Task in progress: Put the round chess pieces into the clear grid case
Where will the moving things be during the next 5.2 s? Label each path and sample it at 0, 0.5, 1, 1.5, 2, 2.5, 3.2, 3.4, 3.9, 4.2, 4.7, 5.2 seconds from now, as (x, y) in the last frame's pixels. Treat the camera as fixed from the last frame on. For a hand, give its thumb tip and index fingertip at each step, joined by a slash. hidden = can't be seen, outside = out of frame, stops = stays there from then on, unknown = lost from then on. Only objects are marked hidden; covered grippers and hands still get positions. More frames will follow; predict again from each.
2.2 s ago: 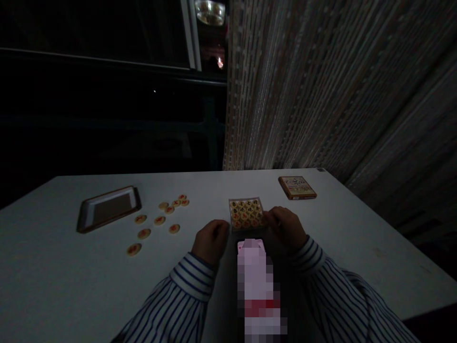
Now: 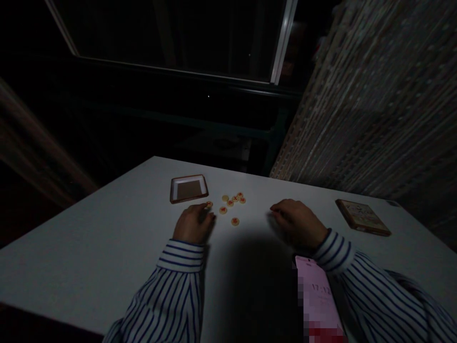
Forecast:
round wooden chess piece with red character: hidden hidden hidden (222, 209) (238, 217) (257, 222) (283, 222) (293, 220) (296, 225) (299, 225) (303, 226) (306, 229)
left hand: (212, 213)/(209, 205) (215, 221)/(214, 213) (215, 215)/(214, 205) (225, 214)/(221, 202) (243, 222)/(241, 211) (267, 228)/(260, 217) (295, 227)/(285, 218) (306, 226)/(295, 217) (306, 228)/(298, 223) (308, 228)/(301, 226) stops
right hand: (275, 214)/(270, 211) (233, 221)/(232, 218) (232, 220)/(230, 215) (244, 218)/(238, 211) (271, 222)/(264, 211) (299, 227)/(291, 216) (328, 227)/(319, 222) (331, 226)/(323, 222) (325, 229)/(318, 225) (320, 232)/(312, 229) (313, 234)/(305, 229) (310, 235)/(303, 227)

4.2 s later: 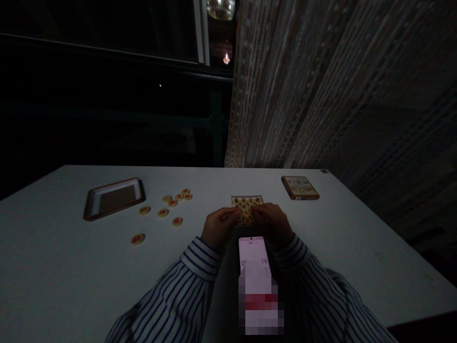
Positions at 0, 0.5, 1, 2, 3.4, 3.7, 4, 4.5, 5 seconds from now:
round wooden chess piece with red character: (238, 212) (242, 212) (245, 214) (261, 202) (256, 200) (256, 204) (255, 207) stops
left hand: (243, 213)/(240, 212) (242, 212)/(243, 207) (243, 212)/(242, 210) (235, 216)/(234, 211) (235, 218)/(236, 211) stops
right hand: (255, 214)/(250, 212) (249, 217)/(245, 214) (246, 219)/(242, 213) (263, 208)/(262, 198) (258, 204)/(257, 199) (258, 207)/(257, 203) (257, 210)/(256, 206) (258, 212)/(260, 212) (258, 213)/(260, 213)

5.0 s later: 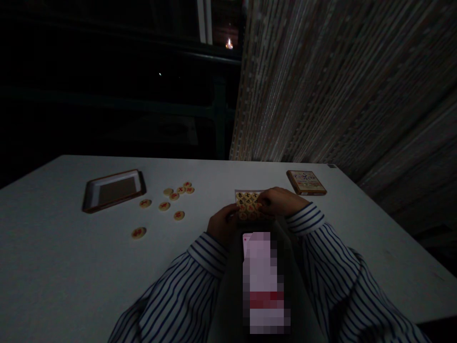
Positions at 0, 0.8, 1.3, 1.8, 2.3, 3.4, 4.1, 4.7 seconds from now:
right hand: (262, 208)/(264, 208) (264, 207)/(260, 207) (265, 208)/(260, 208) (264, 208)/(259, 209) (265, 208)/(261, 208) (264, 207)/(259, 207) (276, 204)/(272, 193) (276, 226)/(270, 204)

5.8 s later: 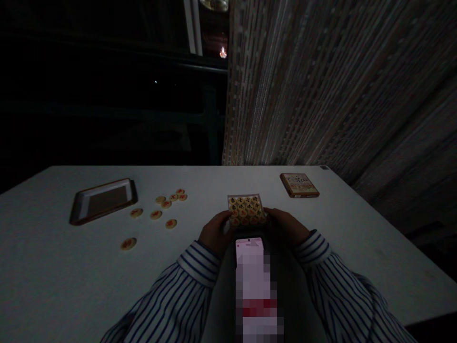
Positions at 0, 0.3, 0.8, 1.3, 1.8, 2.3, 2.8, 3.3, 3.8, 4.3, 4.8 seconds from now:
left hand: (235, 227)/(233, 213) (235, 226)/(231, 213) (232, 222)/(229, 213) (229, 221)/(229, 213) (227, 219)/(228, 213) (221, 213)/(221, 214) (205, 209)/(204, 211) (195, 220)/(194, 220) (196, 225)/(202, 219) (197, 228)/(204, 222) (194, 226)/(199, 224)
right hand: (266, 227)/(260, 210) (266, 228)/(260, 210) (267, 212)/(267, 216) (268, 212)/(268, 218) (268, 213)/(269, 219) (268, 212)/(269, 219) (268, 212)/(268, 218) (269, 211)/(267, 215) (270, 213)/(266, 213) stops

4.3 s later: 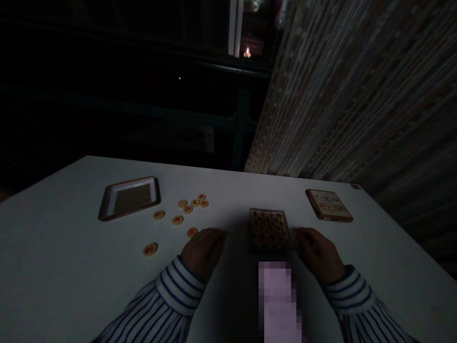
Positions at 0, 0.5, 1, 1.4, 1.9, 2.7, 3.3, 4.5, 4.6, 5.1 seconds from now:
left hand: (222, 243)/(227, 235) (220, 241)/(223, 238) (222, 244)/(224, 242) (220, 244)/(224, 242) (220, 242)/(224, 239) (214, 237)/(218, 232) (167, 214)/(167, 207) (169, 223)/(164, 214) (173, 226)/(168, 216) (180, 226)/(176, 221)
right hand: (301, 238)/(296, 232) (301, 238)/(295, 232) (299, 240)/(294, 234) (298, 240)/(292, 235) (299, 241)/(293, 234) (302, 237)/(298, 226) (303, 230)/(300, 220) (209, 208)/(205, 207) (201, 210)/(199, 210) (184, 219)/(183, 219)

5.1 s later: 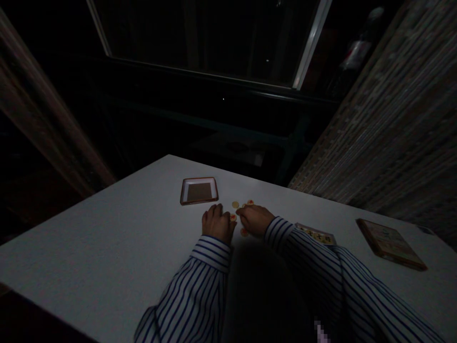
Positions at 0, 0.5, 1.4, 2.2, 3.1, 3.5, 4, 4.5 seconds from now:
round wooden chess piece with red character: (233, 218) (233, 215) (246, 213) (276, 225) (311, 234) (325, 234) (333, 236) (337, 244)
left hand: (234, 221)/(230, 217) (233, 217)/(231, 212) (251, 216)/(246, 209) (283, 230)/(275, 223) (314, 233)/(310, 229) (328, 236)/(323, 231) (320, 234)/(313, 231) (306, 241)/(302, 235)
right hand: (241, 216)/(238, 216) (242, 216)/(237, 217) (261, 215)/(246, 210) (291, 234)/(276, 225) (322, 241)/(308, 231) (327, 243)/(318, 228) (338, 247)/(326, 229) (342, 252)/(332, 241)

